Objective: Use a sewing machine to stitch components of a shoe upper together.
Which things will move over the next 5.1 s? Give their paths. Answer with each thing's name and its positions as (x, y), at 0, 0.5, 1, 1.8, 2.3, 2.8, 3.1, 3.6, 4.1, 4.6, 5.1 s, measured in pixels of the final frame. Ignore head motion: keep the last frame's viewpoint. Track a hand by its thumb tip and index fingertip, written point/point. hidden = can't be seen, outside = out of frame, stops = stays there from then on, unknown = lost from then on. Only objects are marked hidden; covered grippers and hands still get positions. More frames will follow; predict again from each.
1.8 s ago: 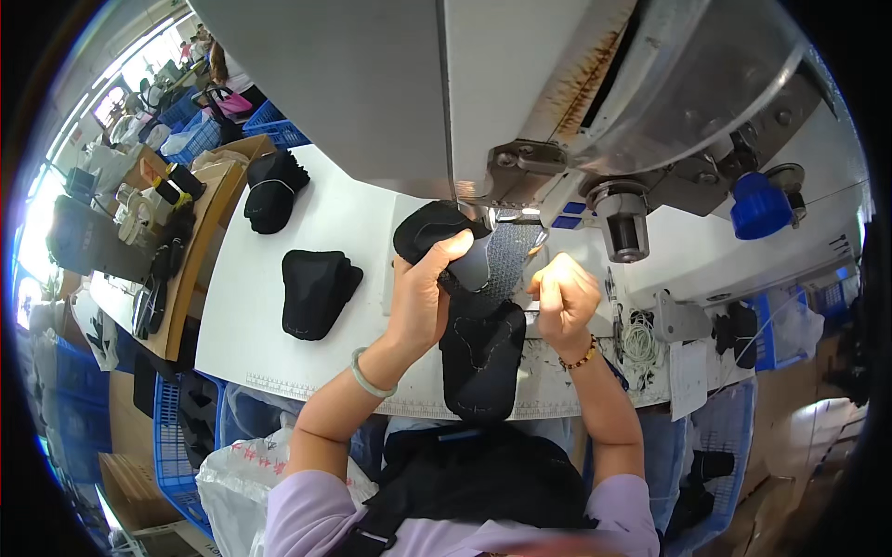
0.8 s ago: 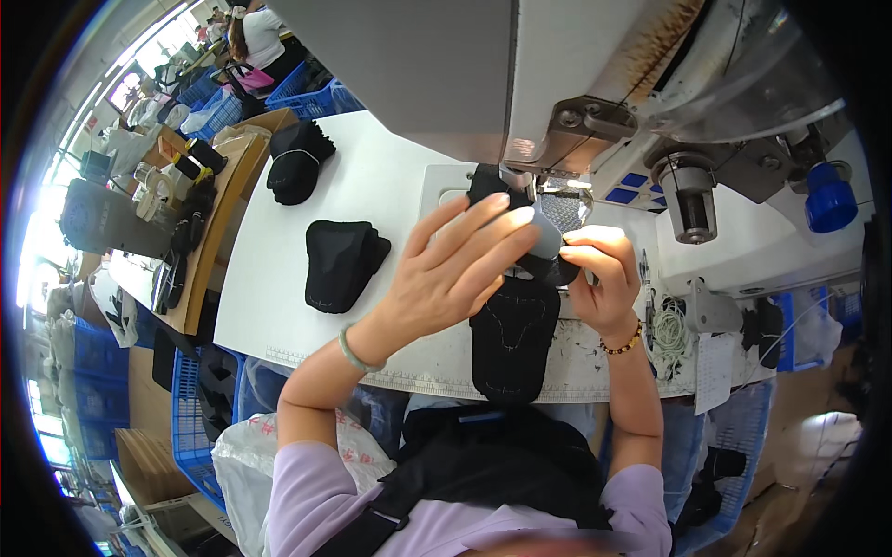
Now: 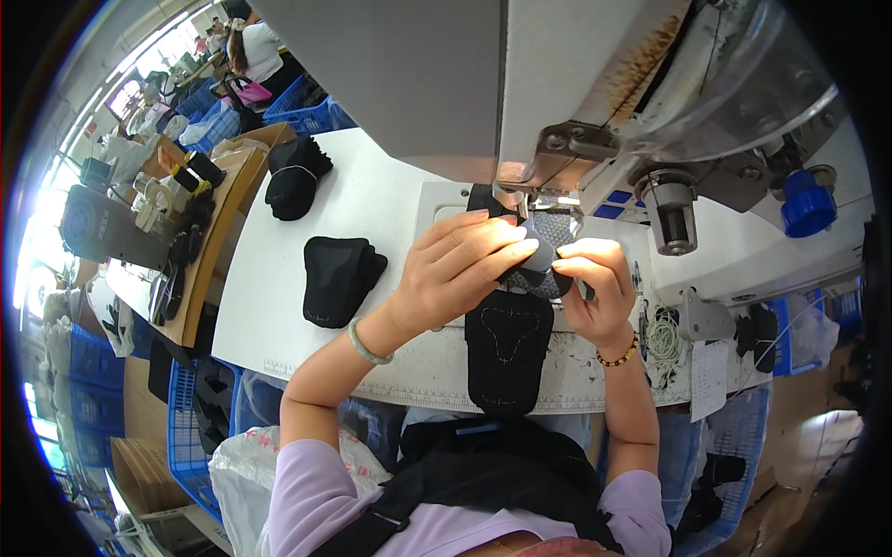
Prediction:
black mesh shoe tongue with patch: (530, 248) (535, 251) (519, 246) (509, 228) (515, 223) (519, 232) (516, 232) (498, 256) (527, 261) (522, 256) (520, 240)
left hand: (503, 266)/(526, 241) (505, 267)/(527, 254) (486, 238)/(513, 224) (476, 220)/(494, 206) (479, 232)/(495, 218) (482, 247)/(498, 220) (487, 254)/(500, 229) (462, 260)/(505, 229) (495, 281)/(515, 240) (484, 265)/(514, 230) (485, 239)/(504, 214)
right hand: (559, 271)/(561, 268) (570, 276)/(564, 267) (545, 268)/(534, 261) (529, 258)/(525, 239) (528, 263)/(522, 246) (536, 258)/(537, 242) (535, 256)/(537, 237) (537, 259)/(541, 251) (546, 285)/(546, 276) (548, 279)/(545, 270) (547, 258)/(543, 242)

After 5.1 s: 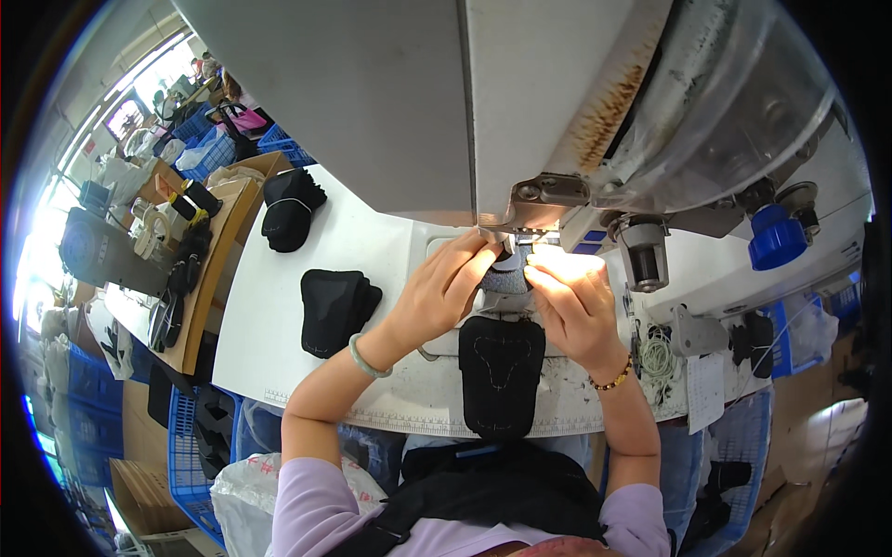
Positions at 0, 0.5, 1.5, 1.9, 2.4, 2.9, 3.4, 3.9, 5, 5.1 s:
black mesh shoe tongue with patch: (507, 270) (481, 251) (472, 269) (479, 282) (483, 283) (504, 295) (514, 296) (510, 282) (505, 277) (499, 273)
left hand: (475, 269)/(491, 246) (449, 235)/(457, 214) (469, 239)/(493, 233) (467, 264)/(474, 265) (474, 271)/(485, 264) (505, 287)/(507, 271) (518, 291)/(518, 283) (502, 260)/(497, 242) (463, 224)/(477, 222) (457, 221)/(469, 218)
right hand: (534, 286)/(530, 271) (520, 277)/(521, 263) (525, 287)/(523, 272) (512, 303)/(500, 282) (529, 301)/(519, 284) (547, 295)/(547, 275) (549, 296)/(552, 272) (548, 291)/(544, 268) (605, 257)/(606, 245) (612, 252)/(615, 243)

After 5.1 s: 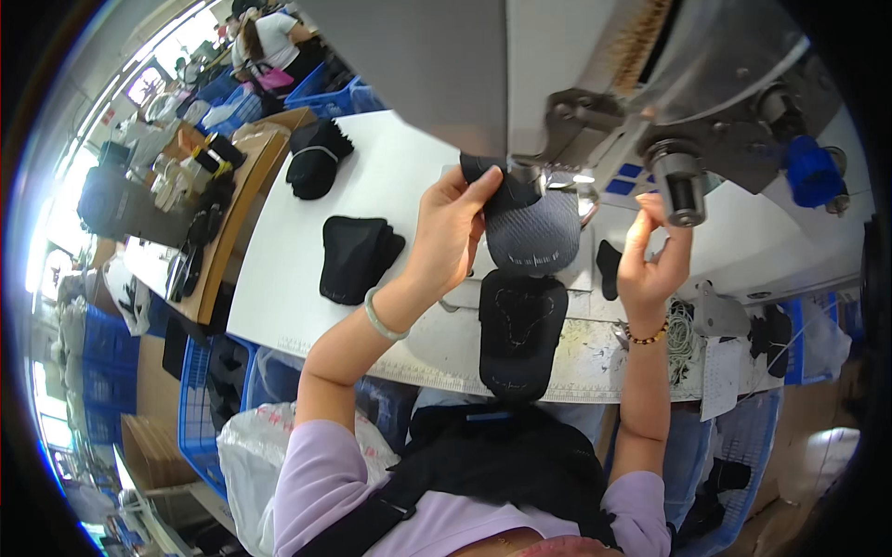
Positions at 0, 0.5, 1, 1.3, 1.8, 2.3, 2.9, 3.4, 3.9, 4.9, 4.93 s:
black mesh shoe tongue with patch: (524, 220) (344, 257) stops
black mesh shoe tongue: (520, 334) (520, 334) (520, 334) (520, 334) (516, 337) (535, 300) (530, 283) (525, 280) (512, 273) (526, 237) (526, 238)
small black T-shaped patch: (608, 267) (608, 267) (609, 269) (537, 302) (526, 307) (545, 287) (539, 269) (529, 266) (511, 252) (519, 198) (518, 198)
left hand: (483, 170)/(496, 169) (331, 240)/(320, 239) (502, 315)/(492, 272) (499, 312)/(490, 270) (498, 292)/(496, 281) (536, 290)/(541, 302) (528, 267)/(535, 274) (521, 261)/(530, 264) (501, 239)/(516, 240) (508, 177)/(525, 184) (509, 177)/(526, 184)
right hand: (639, 213)/(643, 204) (661, 197)/(668, 187) (612, 279)/(622, 274) (549, 321)/(558, 323) (519, 330)/(527, 328) (528, 318)/(532, 317) (545, 282)/(559, 287) (546, 277)/(567, 281) (541, 292)/(523, 300) (527, 264)/(538, 220) (527, 263)/(538, 220)

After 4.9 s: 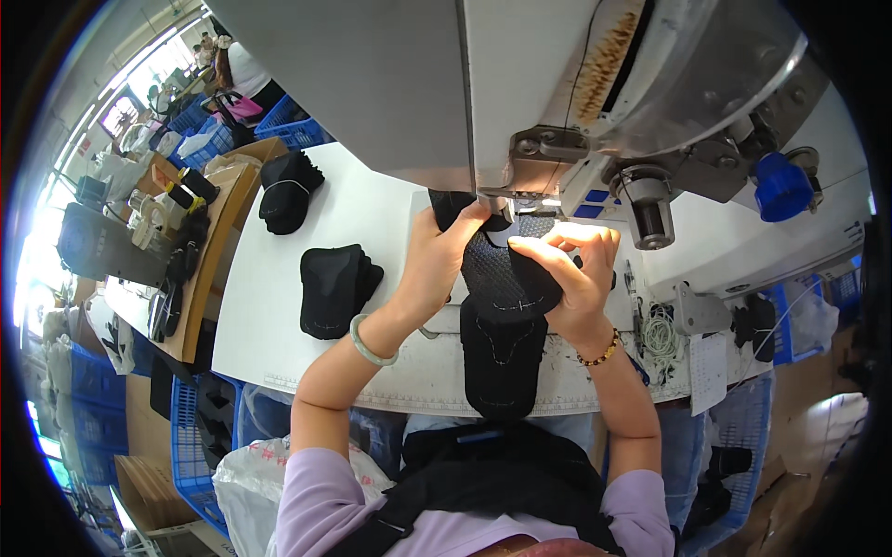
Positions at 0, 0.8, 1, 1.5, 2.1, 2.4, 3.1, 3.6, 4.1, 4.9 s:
black mesh shoe tongue: (502, 262) (498, 262) (500, 262) (502, 258) (497, 243) (497, 247) (487, 238) (490, 248) (492, 250) (507, 249)
small black T-shaped patch: (492, 224) (490, 230) (491, 228) (490, 224) (460, 210) (457, 220) (466, 237) (470, 243) (486, 251) (511, 250)
left hand: (482, 202)/(499, 207) (488, 227)/(493, 218) (486, 227)/(493, 219) (487, 221)/(496, 217) (482, 215)/(490, 207) (490, 223)/(496, 219) (481, 245)/(479, 223) (471, 220)/(482, 211) (483, 235)/(489, 238) (486, 278)/(497, 240)
right hand: (505, 284)/(513, 243) (513, 281)/(513, 247) (512, 279)/(514, 246) (523, 275)/(514, 240) (549, 272)/(528, 248) (556, 266)/(540, 244) (568, 241)/(569, 216) (581, 238)/(588, 214) (542, 268)/(538, 286) (548, 270)/(521, 294)

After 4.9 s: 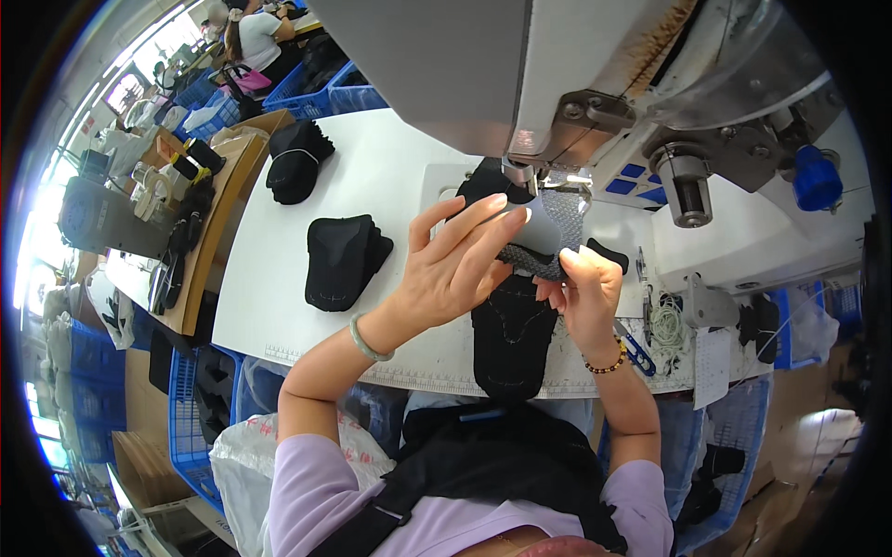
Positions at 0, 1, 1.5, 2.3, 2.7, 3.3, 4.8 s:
black mesh shoe tongue: (527, 226) (536, 226) (519, 219) (526, 213) (530, 212) (500, 213) (533, 239)
small black T-shaped patch: (531, 227) (539, 219) (521, 206) (523, 202) (525, 203) (495, 204) (525, 235)
left hand: (503, 254)/(520, 214) (502, 233)/(530, 214) (495, 210)/(514, 194) (487, 214)/(512, 196) (494, 218)/(513, 201) (483, 229)/(506, 188) (488, 248)/(522, 210)
right hand: (567, 250)/(538, 273) (574, 244)/(564, 230) (548, 240)/(541, 223) (538, 243)/(539, 224) (545, 243)/(547, 226) (544, 238)/(547, 214) (546, 269)/(553, 259)

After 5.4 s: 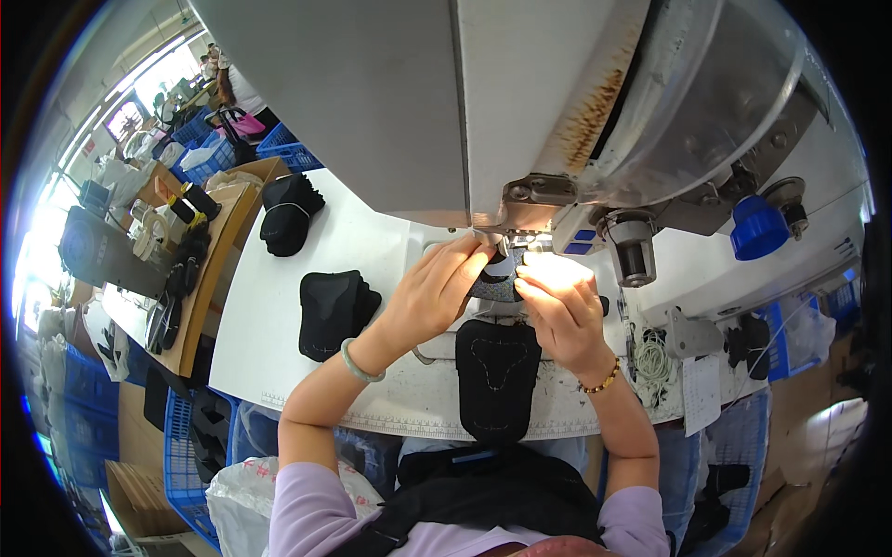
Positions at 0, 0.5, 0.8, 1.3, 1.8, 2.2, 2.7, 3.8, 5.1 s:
black mesh shoe tongue: (496, 277) (494, 265) (473, 253) (465, 265) (477, 283) (483, 282) (499, 295) (499, 283) (338, 242)
small black T-shaped patch: (496, 266) (491, 257) (477, 249) (467, 254) (474, 258) (473, 261) (486, 282) (485, 258) (337, 226)
left hand: (467, 275)/(485, 245) (465, 271)/(480, 239) (463, 220)/(471, 216) (466, 239)/(486, 234) (470, 256)/(485, 247) (467, 257)/(480, 260) (496, 292)/(504, 277) (486, 258)/(490, 245) (309, 245)/(316, 233)
right hand: (523, 299)/(519, 290) (525, 285)/(521, 269) (525, 280)/(524, 261) (525, 280)/(524, 262) (511, 309)/(501, 288) (517, 312)/(507, 293) (536, 308)/(538, 286) (544, 305)/(533, 285) (601, 274)/(614, 270)

